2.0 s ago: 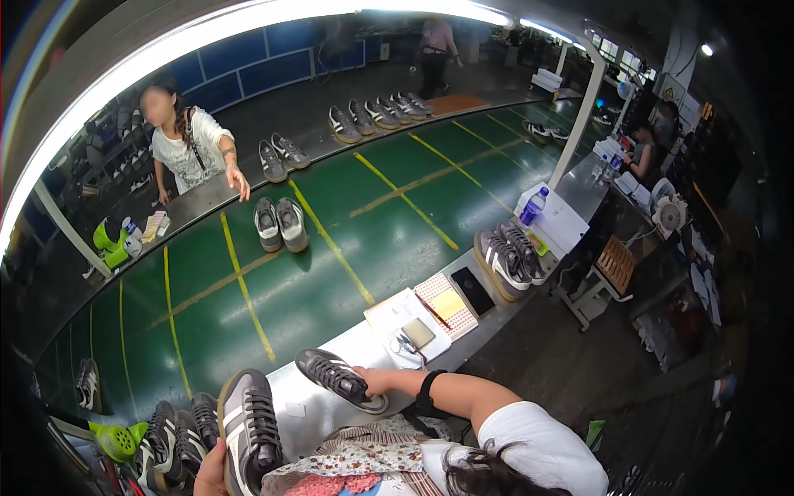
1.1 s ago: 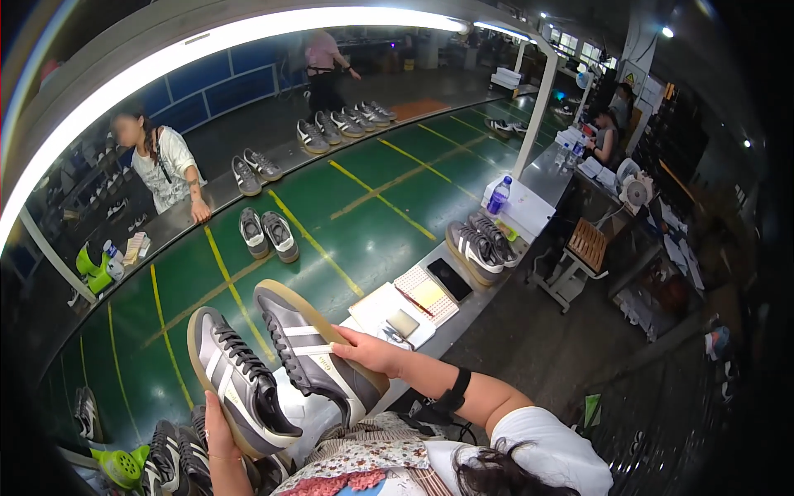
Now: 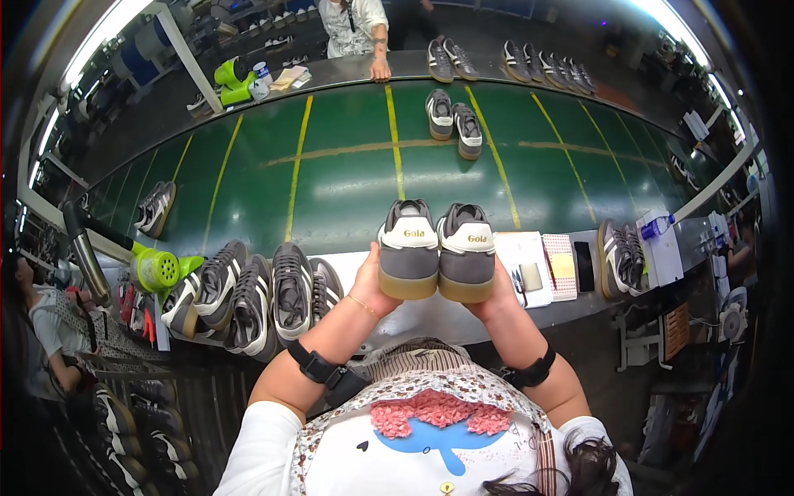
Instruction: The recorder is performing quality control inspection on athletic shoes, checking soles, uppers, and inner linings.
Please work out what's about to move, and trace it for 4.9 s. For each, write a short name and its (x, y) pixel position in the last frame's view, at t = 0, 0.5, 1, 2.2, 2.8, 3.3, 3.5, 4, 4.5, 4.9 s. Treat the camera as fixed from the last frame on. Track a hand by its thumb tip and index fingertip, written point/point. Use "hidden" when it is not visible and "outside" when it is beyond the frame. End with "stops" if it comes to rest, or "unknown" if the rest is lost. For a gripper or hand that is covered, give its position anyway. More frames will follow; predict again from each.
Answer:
grey sneaker with white stripes: (408, 248) (413, 259) (417, 256) (553, 148) stops
grey sneaker with white stripes: (465, 252) (452, 258) (453, 248) (582, 151) stops
grey sneaker with white stripes: (251, 305) (251, 305) (251, 305) (257, 311) (263, 309) (276, 290) (290, 285) (295, 279) (288, 288) (291, 298)
grey sneaker with white stripes: (292, 291) (292, 291) (292, 291) (292, 291) (304, 291) (328, 266) (334, 263) (346, 262) (380, 255) (418, 261)
left hand: (387, 236)/(412, 233) (402, 268)/(398, 256) (397, 298)/(397, 292) (246, 330)/(233, 322) (260, 326)/(249, 308) (276, 316)/(284, 299) (291, 309)/(305, 294) (294, 302)/(311, 288) (310, 296)/(292, 260) (378, 273)/(396, 270)
right hand: (491, 243)/(460, 234) (476, 264)/(473, 260) (435, 316)/(436, 292) (329, 307)/(337, 284) (336, 301)/(331, 288) (355, 284)/(350, 273) (362, 286)/(358, 272) (372, 289)/(365, 271) (400, 288)/(389, 264) (444, 302)/(444, 280)

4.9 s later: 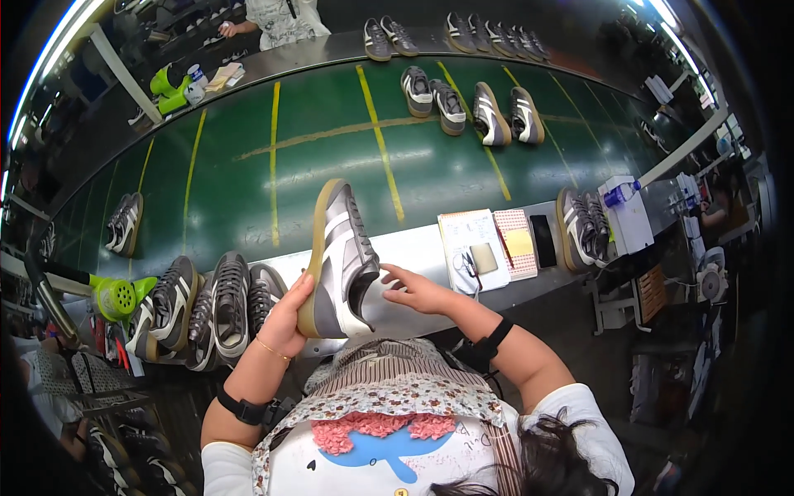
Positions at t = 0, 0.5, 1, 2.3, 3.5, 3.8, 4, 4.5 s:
grey sneaker with white stripes: (340, 260) (349, 276) (353, 304) (354, 318) (350, 322) stops
beige rubber cleaning block: (483, 258) (482, 255) (423, 264) (358, 358) (380, 319) (375, 325) (362, 348) (376, 312)
left hand: (307, 276)/(328, 269) (322, 282)/(337, 273) (327, 297)/(344, 293) (341, 311)/(354, 306) (333, 317)/(350, 319) stops
right hand: (387, 294)/(385, 270) (480, 262)/(494, 244) (430, 271)/(419, 259) (383, 338)/(377, 336) (398, 313)/(393, 313) (393, 319)/(389, 319) (388, 331)/(381, 330) (394, 310)/(388, 308)

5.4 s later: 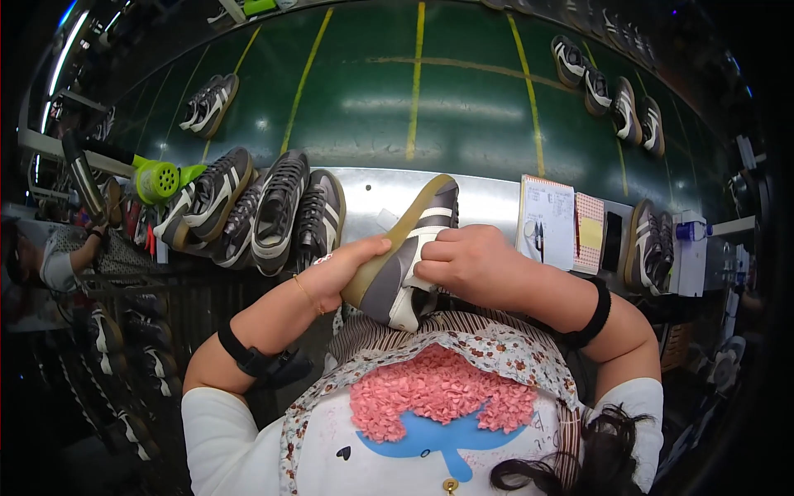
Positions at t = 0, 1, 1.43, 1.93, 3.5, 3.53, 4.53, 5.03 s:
grey sneaker with white stripes: (279, 212) (279, 212) (279, 212) (279, 212) (457, 199) (459, 200) (417, 219) (421, 221)
grey sneaker with white stripes: (404, 252) (406, 239) (402, 236) (392, 179) (348, 194) (351, 194) (380, 186) (380, 186)
beige rubber cleaning block: (419, 280) (428, 262) (470, 203) hidden (534, 235) (534, 235) (534, 230) (504, 173)
left hand: (387, 241)/(402, 249) (383, 247)/(395, 233) (378, 245)/(390, 231) (356, 202)/(389, 194) (328, 199)/(340, 188) (331, 200)/(344, 188) (409, 222)/(404, 171) (426, 244)/(409, 182)
right hand: (445, 277)/(438, 273) (453, 251)/(450, 247) (488, 209)/(486, 206) (497, 197)/(498, 179) (487, 187)/(457, 193) (490, 189)/(460, 194) (529, 241)/(546, 224) (499, 168)/(504, 151)

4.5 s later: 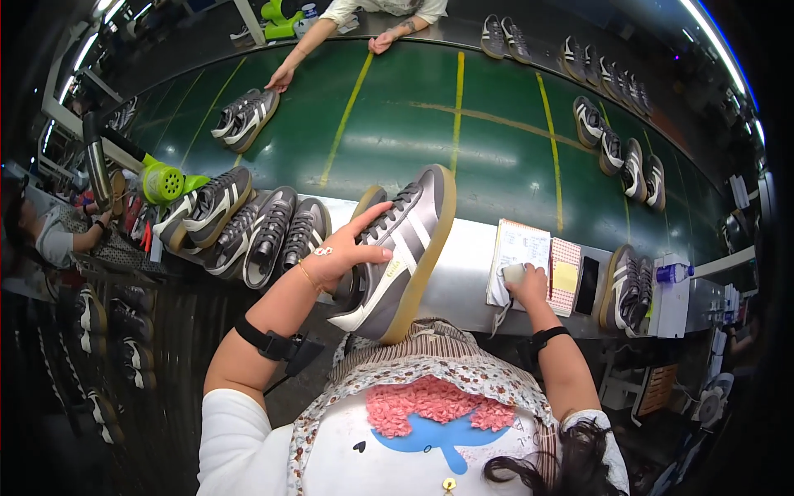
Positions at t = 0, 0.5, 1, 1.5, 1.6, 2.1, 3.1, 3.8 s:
grey sneaker with white stripes: (399, 254) (403, 256) (403, 262) (394, 263) (393, 266) (387, 265) (434, 205) (477, 241)
grey sneaker with white stripes: (367, 211) (367, 211) (367, 211) (367, 211) (367, 211) (367, 211) (367, 211) (376, 232)
beige rubber cleaning block: (514, 274) (478, 216) (467, 248) (444, 223) (434, 231) (396, 270) hidden hidden
left hand: (388, 254)/(390, 207) (401, 276)/(391, 218) (401, 291)/(391, 233) (394, 295)/(379, 240) (392, 297)/(376, 242) (382, 297)/(366, 241) (358, 202)/(371, 183) (355, 222)/(380, 224)
right hand: (508, 284)/(528, 268) (477, 212)/(484, 196) (459, 240)/(476, 238) (438, 226)/(454, 224) (435, 234)/(450, 231) (409, 281)/(424, 275) (468, 212)/(435, 208) (498, 225)/(470, 228)

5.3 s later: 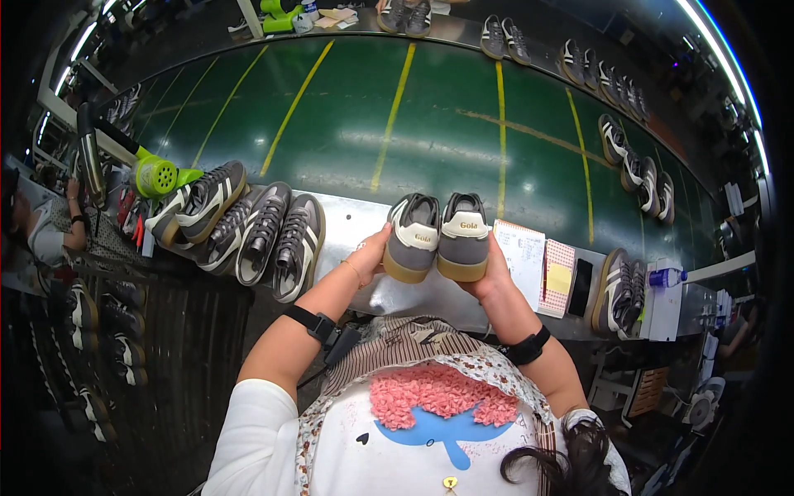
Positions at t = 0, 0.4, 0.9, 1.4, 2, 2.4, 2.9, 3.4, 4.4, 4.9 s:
grey sneaker with white stripes: (463, 237) (464, 244) (458, 242) (469, 237) (371, 273) (352, 311) (364, 325) (369, 314) (353, 251) (353, 251)
beige rubber cleaning block: hidden hidden hidden hidden (492, 276) (490, 252) (380, 325) (410, 302) (503, 278) (506, 285)
pair of grey striped sneakers: (404, 16) (404, 16) (404, 16) (404, 16) (404, 16) (404, 16) (404, 16) (404, 16) (404, 16) (324, 124)
left hand: (390, 228)/(397, 228) (466, 238)/(462, 218) (457, 191)/(459, 217) (468, 241)/(464, 221) (380, 280)/(372, 247) (360, 326)/(352, 290) (395, 346)/(382, 314) (397, 333)/(381, 304) (348, 155)/(331, 121) (359, 148)/(357, 121)
right hand: (487, 228)/(457, 223) (492, 231)/(456, 228) (489, 233)/(457, 229) (502, 226)/(470, 223) (490, 281)/(510, 265) (480, 258)/(488, 249) (408, 325)/(401, 318) (432, 297)/(427, 289) (496, 292)/(516, 266) (494, 333)/(518, 310)

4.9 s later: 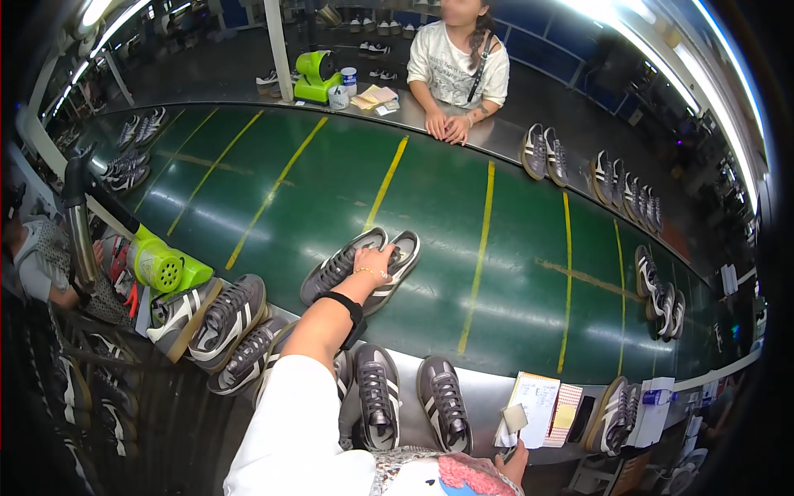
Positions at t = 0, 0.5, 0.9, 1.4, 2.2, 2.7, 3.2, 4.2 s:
pair of grey striped sneakers: (363, 269) (412, 401) (395, 454) (390, 449) (387, 457) (370, 476) (366, 474) (368, 447)
left hand: (390, 280)/(390, 248) (346, 435)/(360, 449) outside outside outside outside outside (333, 485)/outside
right hand: (498, 460)/(522, 440) (511, 408)/(530, 385) (493, 400)/(509, 374) (499, 400)/(515, 375) stops

